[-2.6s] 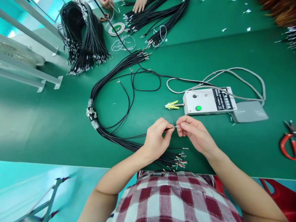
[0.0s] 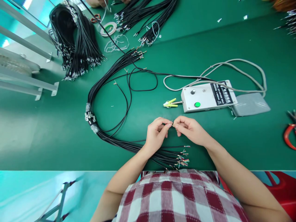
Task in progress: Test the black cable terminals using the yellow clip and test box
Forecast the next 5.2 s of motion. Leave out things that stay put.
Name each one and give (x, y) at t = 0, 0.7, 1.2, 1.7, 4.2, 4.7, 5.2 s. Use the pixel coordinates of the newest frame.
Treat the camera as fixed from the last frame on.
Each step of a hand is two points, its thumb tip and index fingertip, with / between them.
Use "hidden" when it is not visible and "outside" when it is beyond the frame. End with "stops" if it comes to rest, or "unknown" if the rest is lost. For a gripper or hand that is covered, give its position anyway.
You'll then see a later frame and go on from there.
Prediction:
black cable with stripped ends: (135, 141) (133, 141) (126, 139) (128, 136) (128, 106) stops
black cable with stripped ends: hidden hidden hidden hidden (170, 155) (163, 137) (125, 140)
left hand: (171, 123)/(171, 124) (172, 125)/(169, 126) (161, 103)/(158, 106) (163, 103)/(160, 105) (171, 150)/(170, 150) (160, 148)/(162, 144) (159, 132)/(160, 128)
right hand: (174, 125)/(175, 128) (173, 124)/(173, 126) (176, 100)/(176, 103) (177, 100)/(177, 103) (190, 163)/(191, 166) (188, 131)/(182, 130) (179, 163)/(174, 164)

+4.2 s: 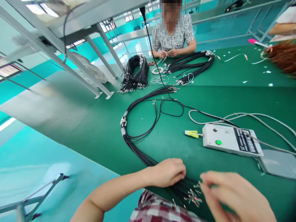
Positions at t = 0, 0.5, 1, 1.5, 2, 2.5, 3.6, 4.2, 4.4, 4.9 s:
black cable with stripped ends: (185, 179) (179, 161) (149, 149) (153, 150) (154, 149) (153, 150) (148, 147) stops
left hand: (184, 178)/(183, 178) (173, 170)/(176, 168) (178, 153)/(179, 150) (193, 151)/(189, 152) (192, 145)/(190, 144) (191, 145)/(187, 146) (185, 130)/(180, 132) stops
right hand: (207, 188)/(208, 193) (206, 164)/(199, 161) (191, 196)/(185, 196) (193, 154)/(193, 150) (189, 147)/(188, 149) (192, 148)/(191, 152) (192, 133)/(193, 134) (194, 133)/(195, 132) (194, 134)/(196, 129) (217, 153)/(217, 154)

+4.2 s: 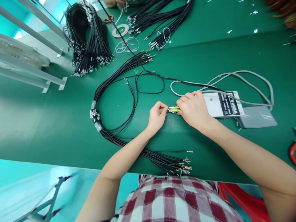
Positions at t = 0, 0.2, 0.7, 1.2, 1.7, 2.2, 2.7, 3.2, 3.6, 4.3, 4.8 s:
black cable with stripped ends: (130, 138) (130, 139) (130, 139) (130, 146) (132, 145) (133, 144) (128, 142) (129, 139) (128, 139) (126, 138) (139, 117)
left hand: (168, 107)/(166, 110) (168, 107)/(166, 109) (168, 108)/(166, 110) (166, 110)/(162, 114) (170, 124)/(171, 125) (170, 123)/(170, 125) (164, 110)/(163, 112) (166, 108)/(167, 111) (166, 108)/(167, 111) (159, 107)/(159, 110) (107, 84)/(106, 84)
right hand: (179, 108)/(180, 107) (179, 110)/(181, 104) (204, 124)/(204, 126) (195, 122)/(197, 121) (176, 123)/(175, 124) (177, 123)/(175, 124) (180, 107)/(181, 110) (180, 105)/(181, 112) (195, 110)/(192, 104) (207, 123)/(207, 125) (195, 136)/(192, 134)

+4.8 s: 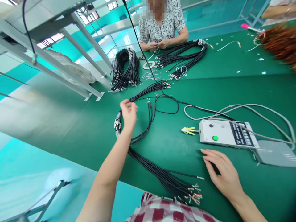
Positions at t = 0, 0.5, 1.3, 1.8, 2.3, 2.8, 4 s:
black cable with stripped ends: hidden (174, 177) (150, 155) stops
left hand: (137, 103)/(136, 102) (171, 177)/(167, 177) (195, 152)/(194, 156) (196, 152)/(192, 155) (195, 149)/(190, 153) (191, 145)/(187, 148) (189, 147)/(188, 149)
right hand: (206, 160)/(203, 158) (206, 160)/(202, 157) (204, 152)/(200, 150) (199, 147)/(196, 148) (198, 153)/(193, 145) (195, 153)/(192, 142) (191, 144)/(189, 145)

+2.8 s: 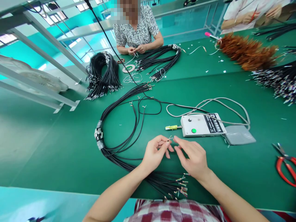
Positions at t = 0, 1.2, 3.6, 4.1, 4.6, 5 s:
black cable with stripped ends: (133, 159) (134, 158) (137, 159) (139, 162) stops
left hand: (172, 141)/(170, 144) (171, 143)/(171, 145) (172, 147)/(172, 148) (180, 151)/(179, 141) (175, 139)/(174, 143) (171, 142)/(172, 144)
right hand: (178, 147)/(173, 137) (172, 139)/(171, 141) unknown

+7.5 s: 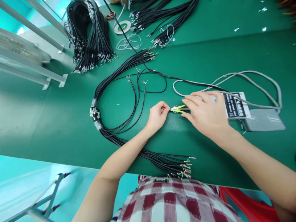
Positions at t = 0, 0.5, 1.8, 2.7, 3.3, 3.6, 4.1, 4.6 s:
black cable with stripped ends: (128, 141) (129, 141) (141, 111) stops
black cable with stripped ends: hidden hidden (171, 157) (136, 141) (144, 137) (143, 138) stops
left hand: (169, 108)/(169, 111) (169, 109)/(168, 111) (167, 162)/(168, 157) (184, 138)/(183, 135) (185, 135)/(181, 140) (186, 136)/(180, 139) (186, 137)/(183, 141) (188, 138)/(185, 141)
right hand: (185, 110)/(183, 105) (212, 126)/(208, 124) (196, 138)/(191, 134) (181, 161)/(174, 154) (183, 133)/(181, 128) (184, 132)/(187, 135) (190, 132)/(185, 137) (189, 133)/(184, 136)

